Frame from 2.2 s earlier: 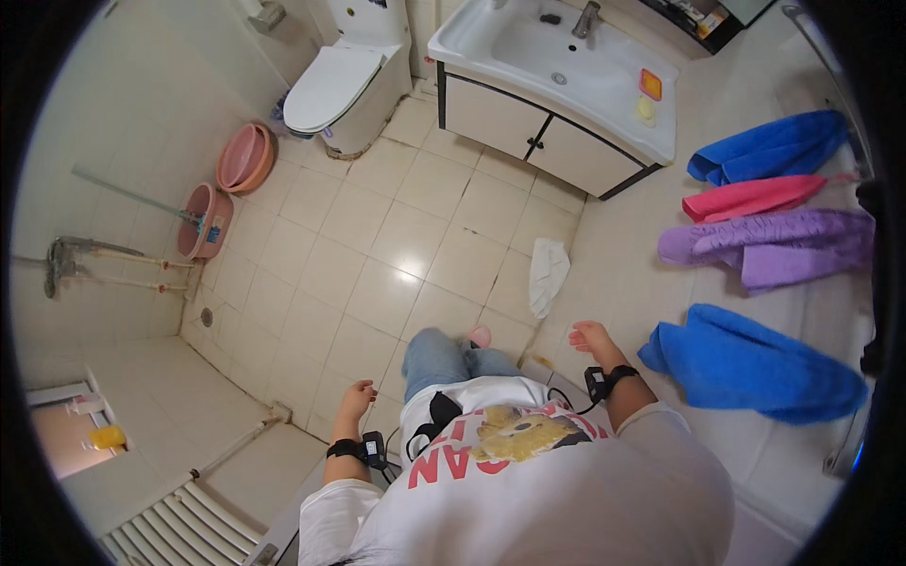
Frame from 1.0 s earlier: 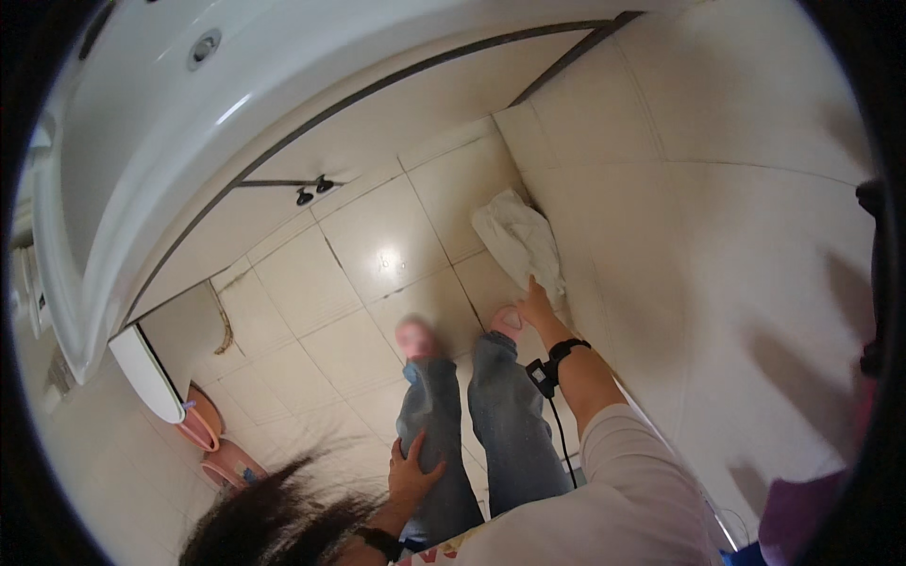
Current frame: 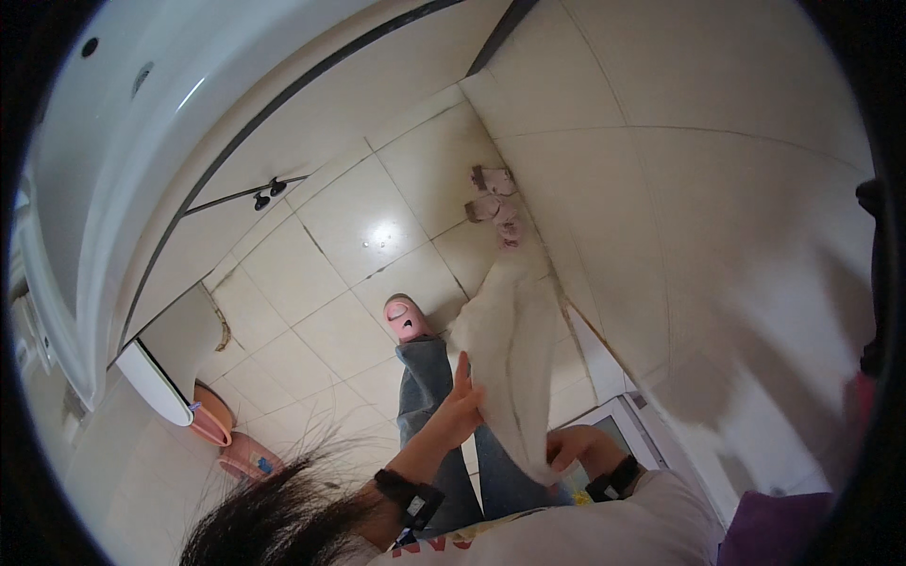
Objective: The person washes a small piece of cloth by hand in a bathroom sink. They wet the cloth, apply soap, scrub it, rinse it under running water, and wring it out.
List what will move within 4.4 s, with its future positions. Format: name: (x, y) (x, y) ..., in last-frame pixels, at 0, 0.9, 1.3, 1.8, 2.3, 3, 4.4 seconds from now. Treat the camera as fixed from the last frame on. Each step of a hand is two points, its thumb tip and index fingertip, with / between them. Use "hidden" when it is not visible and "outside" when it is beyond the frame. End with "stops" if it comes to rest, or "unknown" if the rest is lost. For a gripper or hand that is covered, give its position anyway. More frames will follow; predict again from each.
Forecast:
white cloth: (510, 354) (541, 281) (525, 240) (525, 240) (525, 240) (525, 240) hidden
pair of pale pink socks with brown cuffs: (491, 195) (491, 195) (491, 195) (491, 195) (491, 195) (487, 200) (61, 321)
small pink sock: (508, 232) (508, 232) (508, 232) (512, 250) (475, 276) hidden (241, 495)
left hand: (490, 394)/(465, 360) (426, 462)/(425, 433) (398, 435)/(397, 410) (395, 435)/(394, 408) (409, 391)/(392, 361) (376, 392)/(368, 386) (244, 497)/(237, 482)
right hand: (558, 466)/(529, 469) (558, 307)/(580, 291) (500, 268)/(510, 239) (508, 258)/(513, 243) (472, 285)/(479, 266) (496, 220)/(494, 217) unknown

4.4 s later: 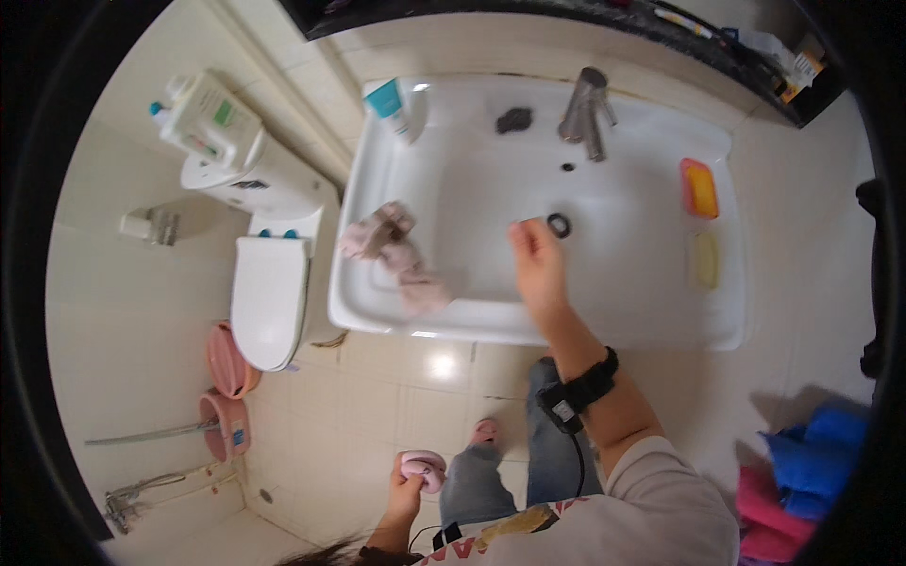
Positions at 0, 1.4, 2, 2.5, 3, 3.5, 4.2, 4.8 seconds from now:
small pink sock: (422, 468) (567, 220) (581, 214) (573, 207) (565, 217) (564, 211) (572, 217) (574, 219)
left hand: (422, 471)/(423, 459) (568, 209)/(566, 218) (576, 207)/(568, 211) (547, 188)/(561, 196) (525, 189)/(532, 203) (568, 217)/(565, 217) (559, 214)/(557, 222) (555, 227)/(546, 220)
right hand: (507, 223)/(517, 221) (581, 224)/(581, 228) (593, 197)/(583, 206) (591, 193)/(585, 199) (585, 214)/(582, 212) (583, 203)/(582, 206) (577, 199)/(569, 210) (584, 219)/(584, 211)

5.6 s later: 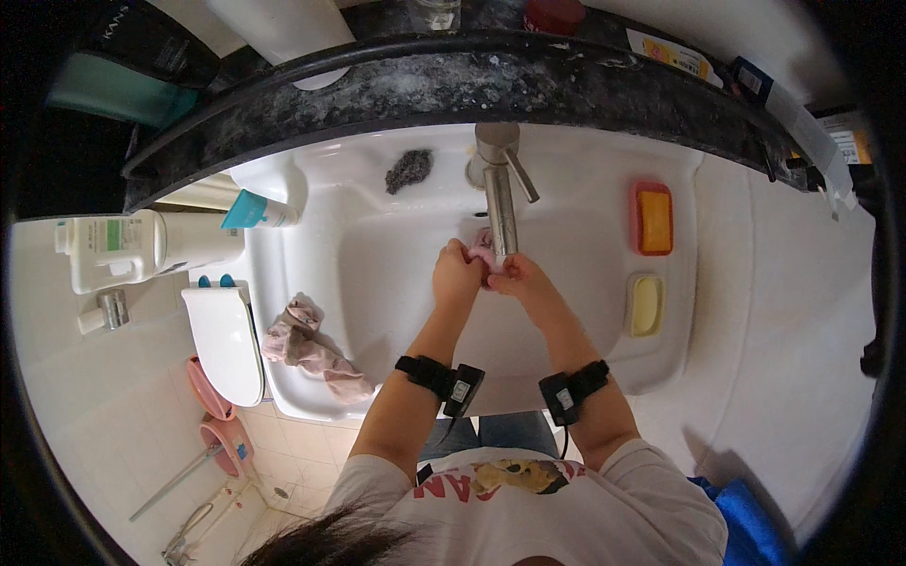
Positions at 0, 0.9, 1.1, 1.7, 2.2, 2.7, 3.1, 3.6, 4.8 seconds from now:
small pink sock: (486, 260) (506, 268) (501, 259) (499, 261) (500, 258) (501, 258) (500, 260) (499, 263) (470, 269)
left hand: (471, 260)/(466, 257) (491, 270)/(483, 269) (475, 259)/(458, 253) (487, 259)/(474, 257) (485, 258)/(477, 251) (481, 261)/(470, 262) (467, 265)/(460, 255) (467, 271)/(456, 268) (468, 286)/(463, 263)
right hand: (493, 276)/(498, 269) (512, 267)/(518, 264) (522, 259)/(534, 254) (510, 268)/(521, 266) (514, 263)/(526, 261) (525, 261)/(536, 256) (530, 259)/(542, 256) (525, 252)/(534, 251) (487, 256)/(490, 245)

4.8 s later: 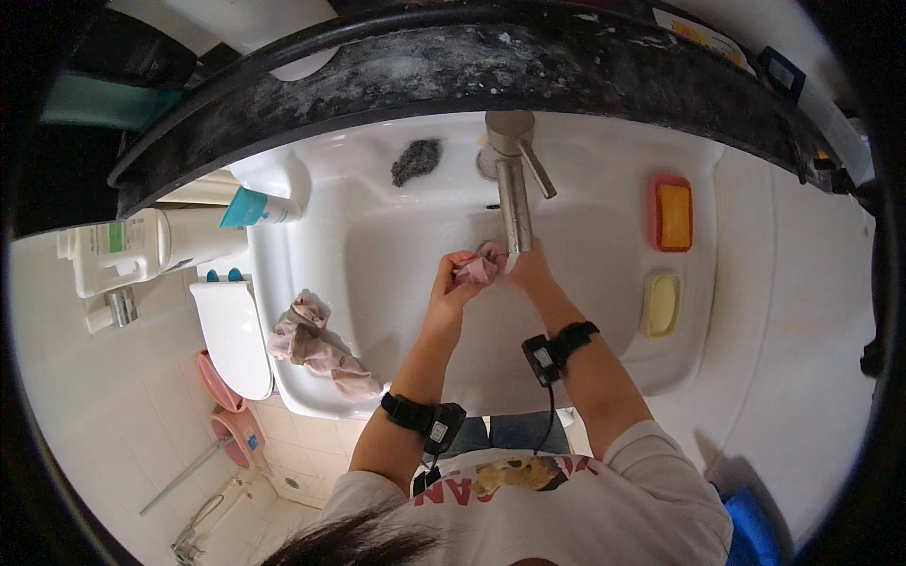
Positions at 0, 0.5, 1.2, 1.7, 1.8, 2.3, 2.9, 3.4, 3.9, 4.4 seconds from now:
small pink sock: (481, 265) (490, 273) (502, 285) stops
small pink sock: hidden (522, 253) (494, 250) (513, 254) (509, 257) (498, 266) (505, 257) (515, 265) (496, 258) (502, 254)
left hand: (479, 282)/(473, 258) (515, 262)/(513, 254) (497, 262)/(479, 247) (494, 251)/(491, 255) (490, 251)/(489, 255) (492, 252)/(493, 243) (480, 263)/(467, 253) (509, 272)/(505, 262) (489, 257)/(473, 251) (494, 265)/(480, 256)
right hand: (499, 249)/(503, 237) (522, 248)/(532, 241) (512, 253)/(508, 248) (527, 240)/(524, 245) (529, 237)/(522, 245) (526, 246)/(512, 245) (519, 256)/(529, 243) (523, 262)/(535, 256) (509, 273)/(518, 260) (506, 269)/(521, 260)

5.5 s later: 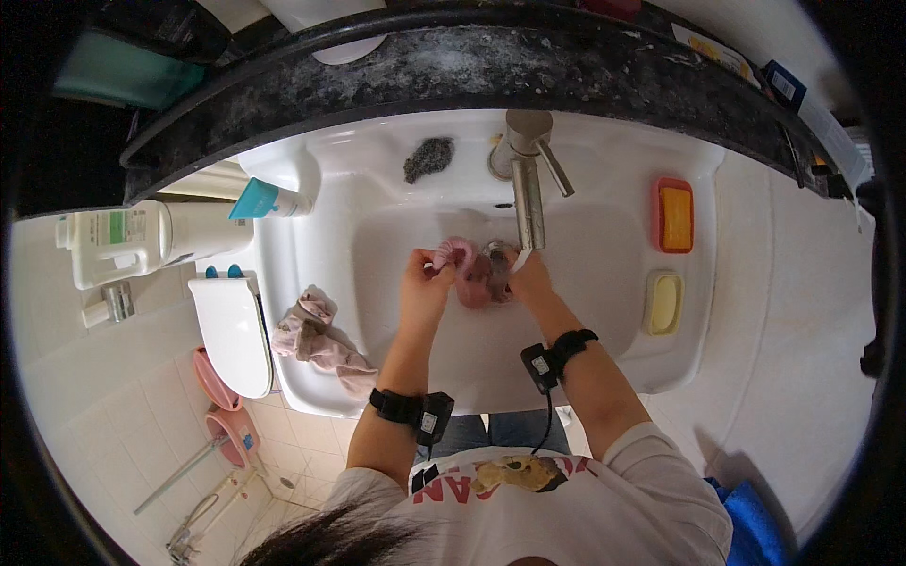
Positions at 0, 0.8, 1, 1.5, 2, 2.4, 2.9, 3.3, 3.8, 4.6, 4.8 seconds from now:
small pink sock: (498, 266) (508, 290) stops
small pink sock: (464, 269) (510, 255) (511, 256) (515, 257) (523, 259) (520, 259) (519, 255) (520, 254) (519, 254) (525, 256) (518, 244)
left hand: (451, 265)/(443, 262) (503, 257)/(494, 255) (506, 257)/(500, 254) (496, 261)/(484, 253) (512, 273)/(504, 262) (517, 264)/(508, 261) (511, 261)/(503, 260) (497, 251)/(485, 250) (488, 251)/(476, 248) (518, 270)/(507, 259) (490, 247)/(478, 241)
right hand: (513, 258)/(509, 246) (529, 255)/(534, 240) (527, 253)/(536, 236) (527, 265)/(541, 256) (528, 263)/(542, 252) (528, 257)/(540, 245) (530, 260)/(537, 253) (537, 258)/(550, 246) (552, 251)/(562, 240) (531, 258)/(545, 254) (551, 248)/(562, 246)

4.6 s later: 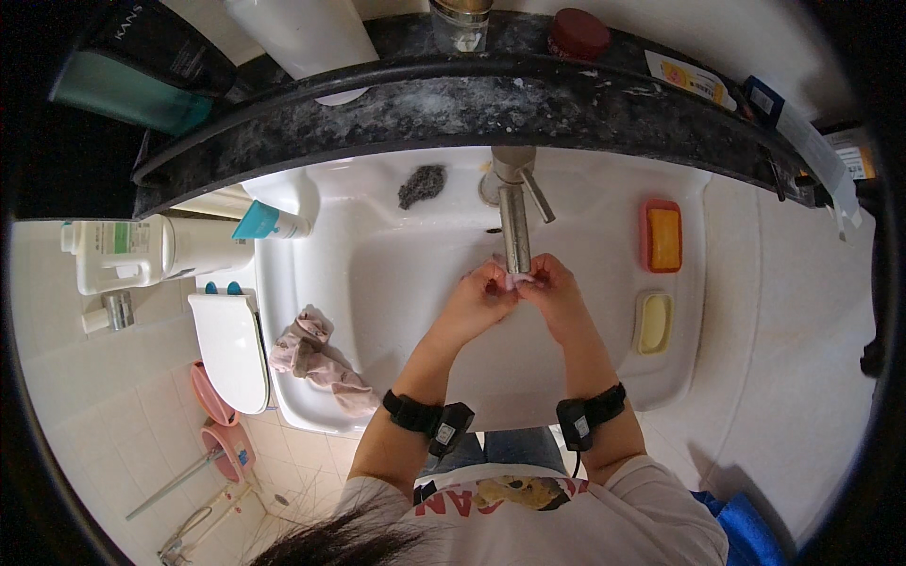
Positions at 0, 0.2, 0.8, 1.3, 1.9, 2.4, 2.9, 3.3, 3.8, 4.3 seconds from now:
small pink sock: (498, 312) (498, 312) (517, 295) (532, 283) (517, 298) (525, 286) (489, 307) (478, 329) (479, 341) (477, 344)
small pink sock: (514, 279) (508, 268) (502, 272) (484, 283) (496, 287) (512, 296) (486, 297) (476, 322) (476, 334) (472, 334)
orange soap bar: (664, 238) (664, 238) (664, 238) (664, 238) (664, 238) (664, 238) (664, 238) (661, 225) (653, 219) (651, 235)
left hand: (507, 293)/(496, 282) (481, 270)/(468, 265) (501, 295)/(497, 283) (471, 276)/(479, 277) (458, 257)/(498, 259) (491, 255)/(528, 265) (469, 269)/(491, 275) (464, 295)/(480, 297) (462, 310)/(480, 306) (452, 308)/(472, 294)
right hand: (520, 280)/(534, 277) (540, 270)/(550, 269) (530, 265)/(518, 264) (544, 255)/(528, 264) (526, 264)/(514, 261) (558, 252)/(559, 222) (553, 292)/(555, 262) (656, 239)/(675, 222) (646, 231)/(674, 200) (634, 246)/(673, 215)

